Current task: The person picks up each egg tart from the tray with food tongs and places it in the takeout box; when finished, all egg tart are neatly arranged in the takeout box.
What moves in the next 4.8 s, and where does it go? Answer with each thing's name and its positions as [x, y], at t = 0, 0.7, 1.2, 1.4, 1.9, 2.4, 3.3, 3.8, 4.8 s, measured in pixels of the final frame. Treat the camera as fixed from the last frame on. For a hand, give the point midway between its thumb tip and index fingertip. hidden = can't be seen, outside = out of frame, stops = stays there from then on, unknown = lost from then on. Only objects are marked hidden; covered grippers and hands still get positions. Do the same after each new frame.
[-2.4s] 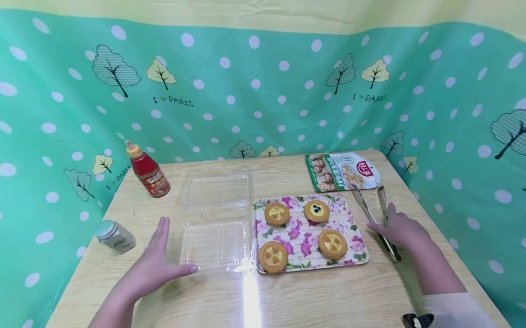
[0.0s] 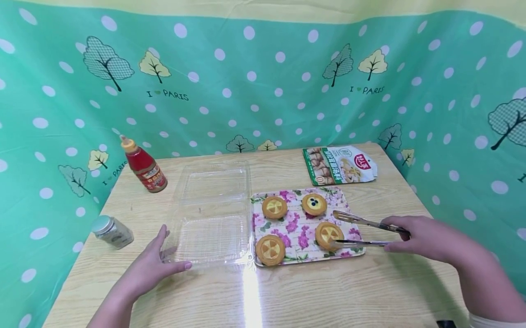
metal food tongs: [370, 233] [363, 239] [354, 237] [353, 237] [345, 234] [330, 227] [295, 217] [275, 212] [231, 214]
egg tart with yellow fruit pieces: [329, 237] [329, 237] [328, 238] [327, 237] [320, 234] [305, 227] [271, 218] [253, 216] [213, 220]
right hand: [379, 240] [370, 245] [363, 244] [362, 244] [355, 239] [341, 232] [306, 221] [287, 216] [242, 215]

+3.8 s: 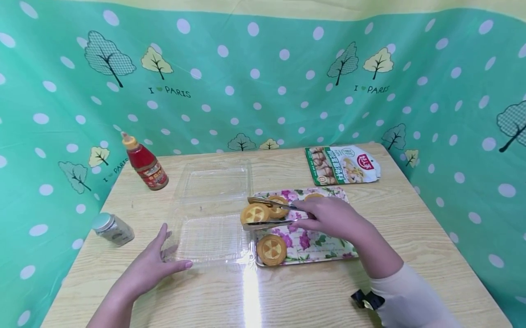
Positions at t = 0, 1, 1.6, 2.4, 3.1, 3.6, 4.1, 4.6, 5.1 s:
metal food tongs: [279, 214] [235, 215] [216, 218] [209, 218] [213, 218] [223, 211] [244, 200] [273, 195] [301, 198]
egg tart with yellow fruit pieces: [255, 216] [214, 219] [195, 222] [189, 222] stops
right hand: [289, 217] [244, 215] [222, 218] [214, 219] [218, 219] [226, 212] [251, 202] [279, 197] [310, 201]

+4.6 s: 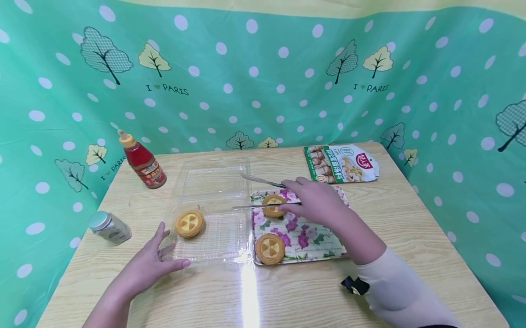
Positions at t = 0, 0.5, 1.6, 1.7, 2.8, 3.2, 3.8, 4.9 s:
metal food tongs: [271, 194] [300, 197] [339, 209] [341, 210] [337, 211] [336, 211] [335, 209] [332, 205]
right hand: [278, 197] [308, 200] [350, 216] [351, 218] [347, 218] [345, 217] [345, 215] [343, 213]

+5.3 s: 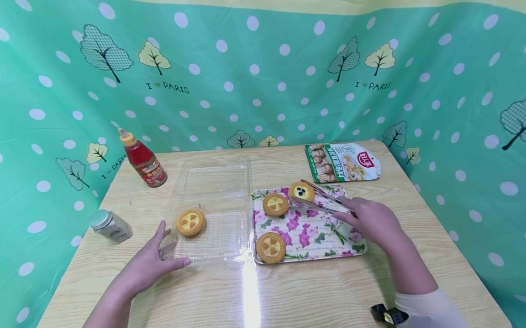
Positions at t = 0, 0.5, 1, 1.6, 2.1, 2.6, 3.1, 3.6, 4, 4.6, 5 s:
metal food tongs: [324, 200] [304, 197] [279, 201] [259, 210] [256, 211] [256, 212] [255, 212] [250, 213] [251, 210] [280, 196] [295, 201]
egg tart with blueberries: [301, 192] [280, 190] [255, 196] [235, 207] [233, 209] [234, 216] stops
right hand: [335, 207] [314, 203] [290, 206] [269, 213] [265, 215] [262, 215] [260, 214] [255, 214] [257, 212] [287, 200] [303, 204]

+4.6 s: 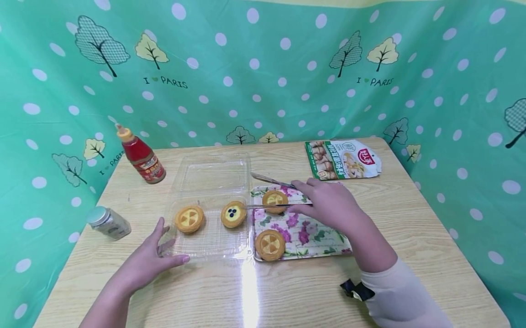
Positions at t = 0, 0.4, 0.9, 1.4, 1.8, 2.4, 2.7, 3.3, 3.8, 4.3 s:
metal food tongs: [280, 194] [295, 199] [303, 204] [301, 205] [299, 206] [296, 205] [296, 204] [296, 203] [294, 199] [285, 197]
egg tart with yellow fruit pieces: [275, 201] [275, 201] [275, 201] [275, 201] [275, 201] [276, 200] [276, 199] [276, 198] [274, 194] [263, 192]
right hand: [287, 198] [303, 202] [312, 208] [308, 210] [305, 210] [304, 210] [303, 209] [304, 208] [303, 204] [295, 200]

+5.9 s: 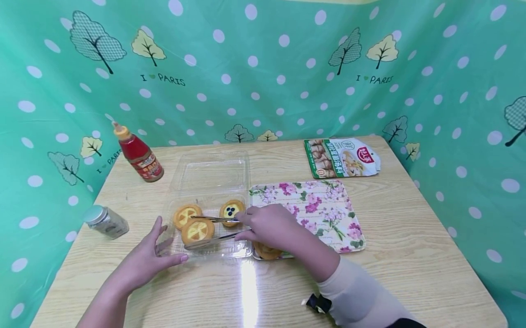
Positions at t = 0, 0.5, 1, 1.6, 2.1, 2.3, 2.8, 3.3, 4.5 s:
metal food tongs: [220, 229] [208, 232] [203, 232] [205, 227] [224, 213] [234, 208] [258, 208] [278, 220] [297, 243]
egg tart with yellow fruit pieces: [197, 231] [185, 235] [180, 236] [185, 242] stops
right hand: [232, 229] [219, 233] [213, 233] [215, 226] [233, 214] [243, 210] [269, 212] [288, 223] [304, 245]

